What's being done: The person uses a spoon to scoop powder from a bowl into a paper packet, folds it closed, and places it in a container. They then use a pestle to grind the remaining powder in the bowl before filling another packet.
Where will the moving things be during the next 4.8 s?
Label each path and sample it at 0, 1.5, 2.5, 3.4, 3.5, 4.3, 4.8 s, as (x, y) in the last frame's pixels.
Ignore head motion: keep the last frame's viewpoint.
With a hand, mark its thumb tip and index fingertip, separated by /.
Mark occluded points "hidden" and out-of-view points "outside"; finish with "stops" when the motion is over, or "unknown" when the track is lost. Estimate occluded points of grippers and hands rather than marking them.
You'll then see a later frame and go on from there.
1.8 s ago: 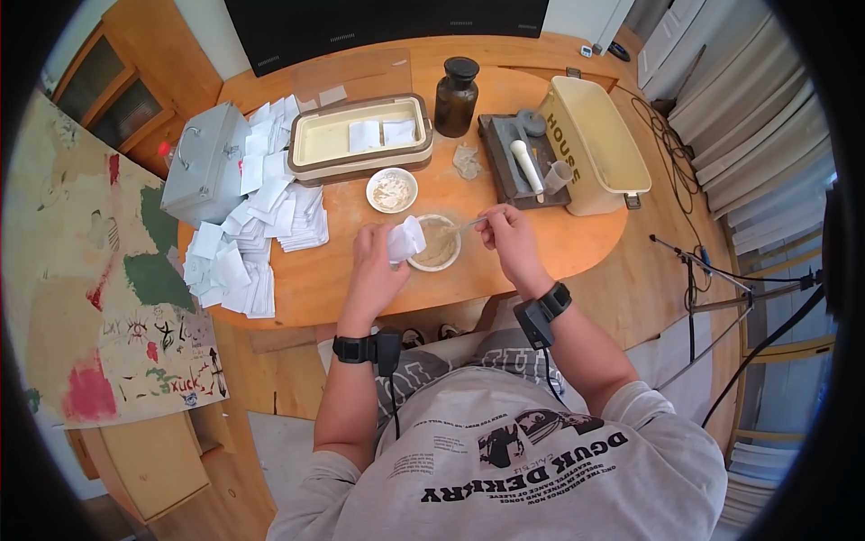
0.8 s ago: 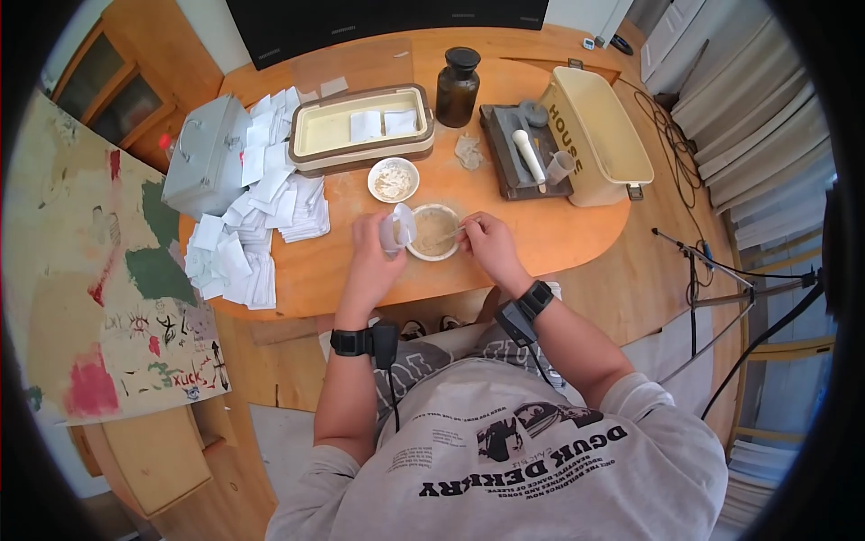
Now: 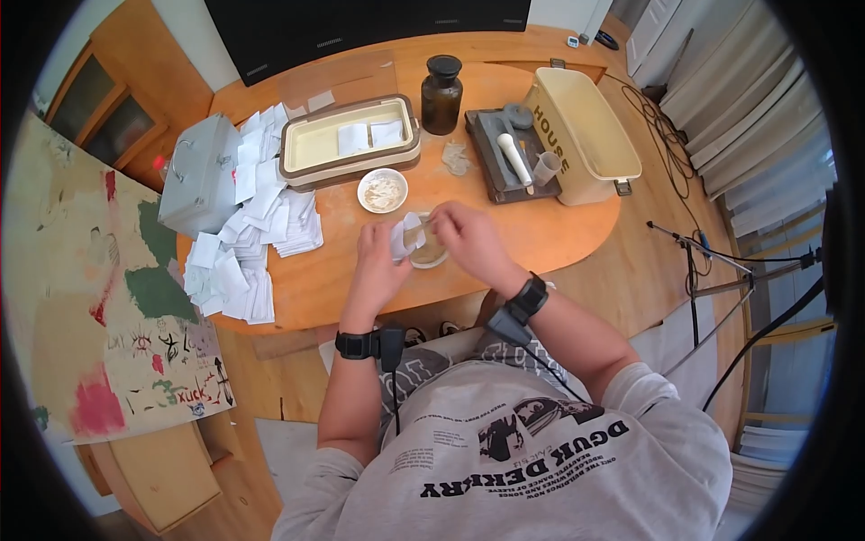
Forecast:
small metal spoon: (420, 226) (448, 210) (441, 222) (451, 208) (439, 212) (435, 241) (441, 239)
white paper packet: (407, 237) (405, 235) (376, 236) (398, 233) (405, 232) (375, 232) (382, 238)
left hand: (404, 257)/(396, 223) (401, 255)/(390, 221) (386, 252)/(362, 223) (394, 253)/(383, 219) (400, 253)/(390, 219) (389, 248)/(366, 218) (389, 255)/(370, 226)
right hand: (444, 216)/(439, 215) (475, 199)/(464, 203) (463, 218)/(460, 218) (477, 197)/(469, 200) (463, 202)/(455, 204) (449, 232)/(444, 228) (454, 227)/(447, 233)

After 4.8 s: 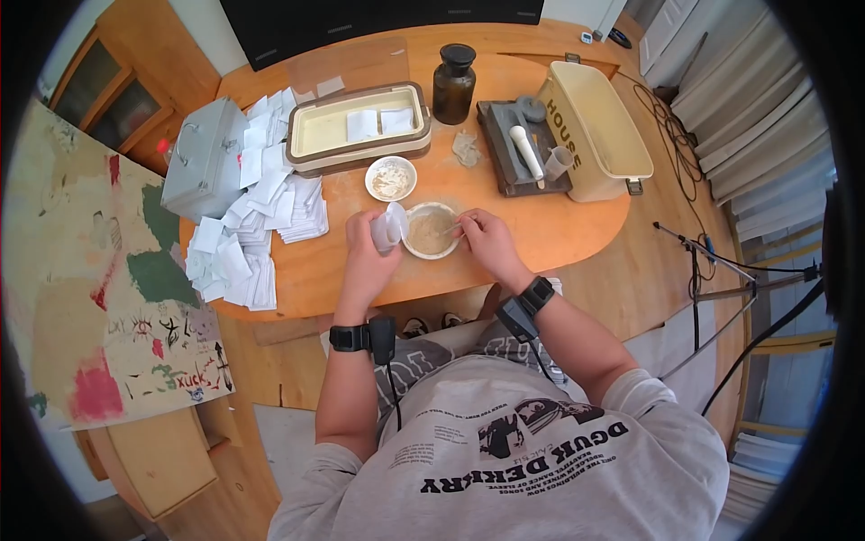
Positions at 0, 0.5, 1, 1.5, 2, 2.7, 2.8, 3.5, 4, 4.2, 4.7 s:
small metal spoon: (449, 230) (463, 203) (449, 205) (449, 230) (454, 202) (451, 228) stops
white paper packet: (389, 227) (404, 223) (385, 223) (387, 224) (407, 222) (381, 219) (385, 220) (420, 236) (426, 232) (426, 229) (328, 119)
left hand: (396, 245)/(378, 214) (402, 242)/(391, 210) (399, 239)/(379, 208) (396, 241)/(373, 210) (405, 238)/(393, 208) (400, 228)/(379, 210) (402, 228)/(382, 209) (412, 228)/(416, 221) (414, 220)/(418, 221) (412, 217)/(419, 219) (310, 110)/(311, 113)
right hand: (463, 219)/(455, 225) (485, 192)/(474, 197) (474, 209)/(469, 203) (463, 218)/(456, 224) (479, 190)/(470, 194) (468, 225)/(468, 218) (470, 217)/(472, 201) (439, 230)/(428, 221) (443, 220)/(439, 211) (444, 221)/(443, 218) (497, 219)/(495, 210)

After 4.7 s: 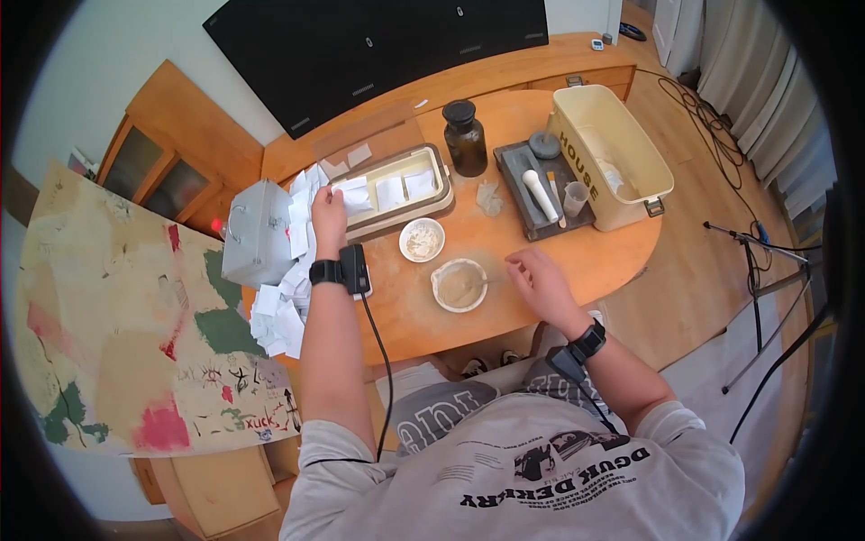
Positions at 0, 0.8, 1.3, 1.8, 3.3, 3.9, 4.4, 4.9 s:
small metal spoon: (476, 287) (476, 287) (465, 280) (454, 271) (475, 279) (479, 268) (468, 271) (466, 269)
white paper packet: (353, 196) (374, 195) stops
white paper packet: hidden hidden (318, 237) (319, 252) (417, 309) (429, 295) (429, 298) (417, 298)
left hand: (337, 188)/(340, 189) (316, 214)/(317, 209) (331, 254)/(308, 249) (332, 259)/(305, 248) (428, 324)/(403, 297) (435, 313)/(412, 284) (439, 313)/(414, 281) (433, 312)/(406, 284)
right hand: (513, 270)/(511, 261) (492, 282)/(497, 268) (472, 280)/(471, 274) (471, 277)/(467, 271) (486, 270)/(484, 272) (503, 253)/(494, 258) (490, 273)/(485, 267) (487, 271)/(486, 267)

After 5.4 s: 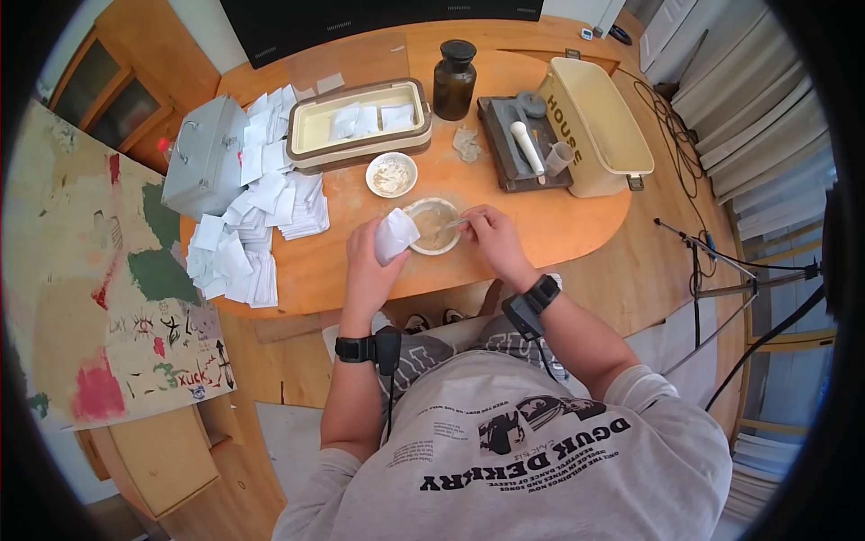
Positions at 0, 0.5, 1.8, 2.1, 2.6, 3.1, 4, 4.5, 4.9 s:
small metal spoon: (451, 225) (445, 207) (461, 213) (432, 217) (436, 228) (452, 227) (452, 210) (454, 231) (466, 202)
white paper packet: (395, 235) (407, 231) (400, 231) (412, 232) (383, 232) (391, 235) (399, 235) (390, 236) (405, 230)
left hand: (405, 254)/(380, 219) (414, 249)/(393, 214) (408, 250)/(385, 217) (421, 248)/(398, 214) (396, 245)/(369, 219) (402, 252)/(378, 220) (408, 250)/(387, 219) (401, 252)/(378, 223) (411, 248)/(390, 217)
right hand: (471, 212)/(461, 219) (468, 213)/(463, 207) (484, 203)/(473, 209) (459, 220)/(453, 214) (446, 231)/(446, 226) (466, 219)/(459, 225) (473, 213)/(467, 209) (469, 221)/(461, 228) (490, 191)/(477, 196)

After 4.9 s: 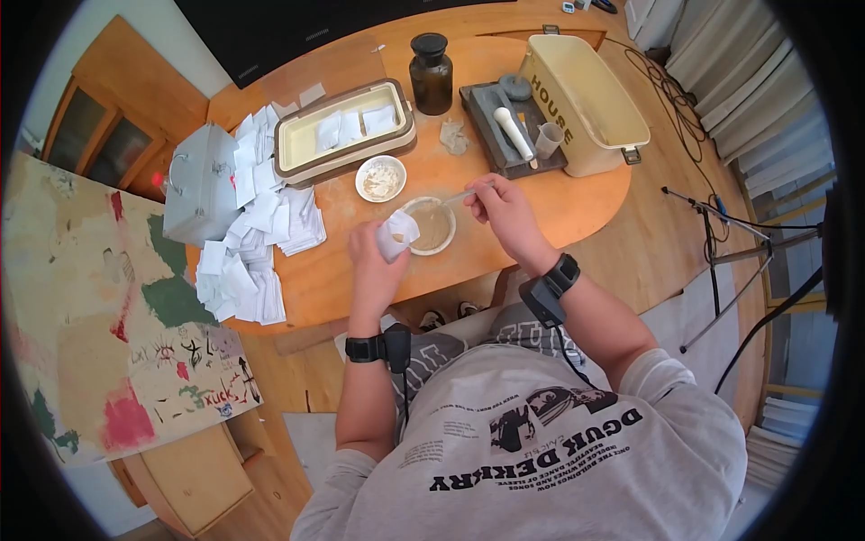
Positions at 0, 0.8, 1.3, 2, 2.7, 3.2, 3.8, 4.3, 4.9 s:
small metal spoon: (454, 199) (446, 226) (454, 208) (450, 219) (452, 205) (436, 206) (449, 227) (426, 211) (449, 228)
white paper packet: (397, 234) (368, 239) (393, 234) (357, 239) (392, 233) (373, 232) (380, 233) (404, 230) (372, 234)
left hand: (405, 251)/(380, 223) (389, 252)/(359, 225) (401, 249)/(377, 222) (378, 247)/(350, 226) (396, 249)/(374, 222) (392, 244)/(366, 220) (394, 245)/(367, 224) (411, 244)/(386, 219) (388, 244)/(361, 225)
right hand: (477, 184)/(464, 191) (460, 218)/(452, 223) (476, 196)/(464, 202) (463, 213)/(462, 211) (476, 190)/(465, 197) (459, 211)/(453, 206) (469, 213)/(460, 220) (457, 212)/(449, 206) (464, 217)/(457, 225)

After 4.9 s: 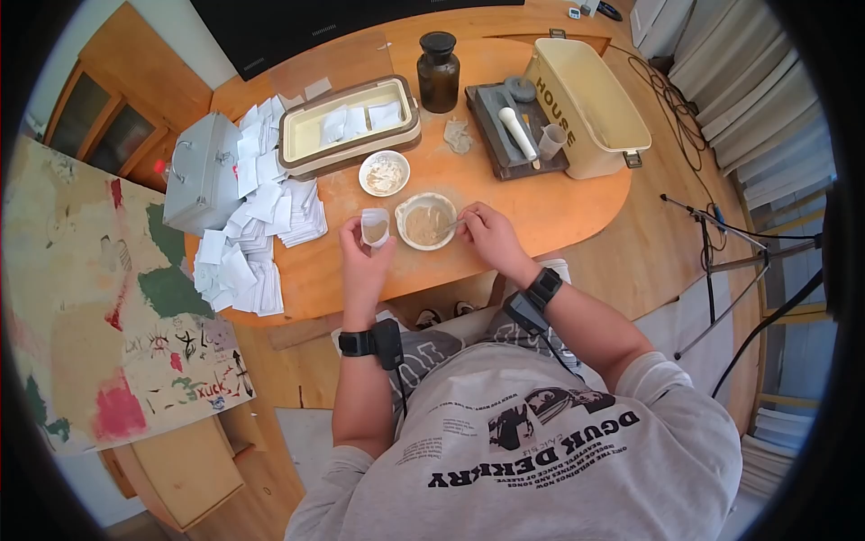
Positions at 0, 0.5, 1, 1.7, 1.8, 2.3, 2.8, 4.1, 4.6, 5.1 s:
small metal spoon: (451, 225) (449, 197) (448, 216) hidden hidden hidden hidden (444, 215) (429, 218) (432, 209)
white paper packet: (374, 227) (397, 223) (380, 229) (421, 221) (421, 222) (425, 230) (421, 236) (318, 129) stops
white paper packet: hidden hidden hidden hidden hidden hidden hidden hidden (268, 197) (304, 206)
left hand: (390, 238)/(363, 218) (407, 236)/(382, 211) (400, 232)/(370, 215) (435, 235)/(418, 214) (433, 235)/(418, 215) (424, 228)/(426, 221) (406, 224)/(421, 221) (269, 136)/(268, 133) (280, 209)/(253, 192) (316, 225)/(290, 197)
right hand: (466, 214)/(459, 221) (471, 188)/(462, 192) (465, 218)/(462, 215) (422, 235)/(418, 214) (426, 236)/(420, 214) (435, 226)/(423, 210) (438, 228)/(426, 221) (458, 218)/(457, 213) (439, 222)/(436, 215) (447, 212)/(442, 204)

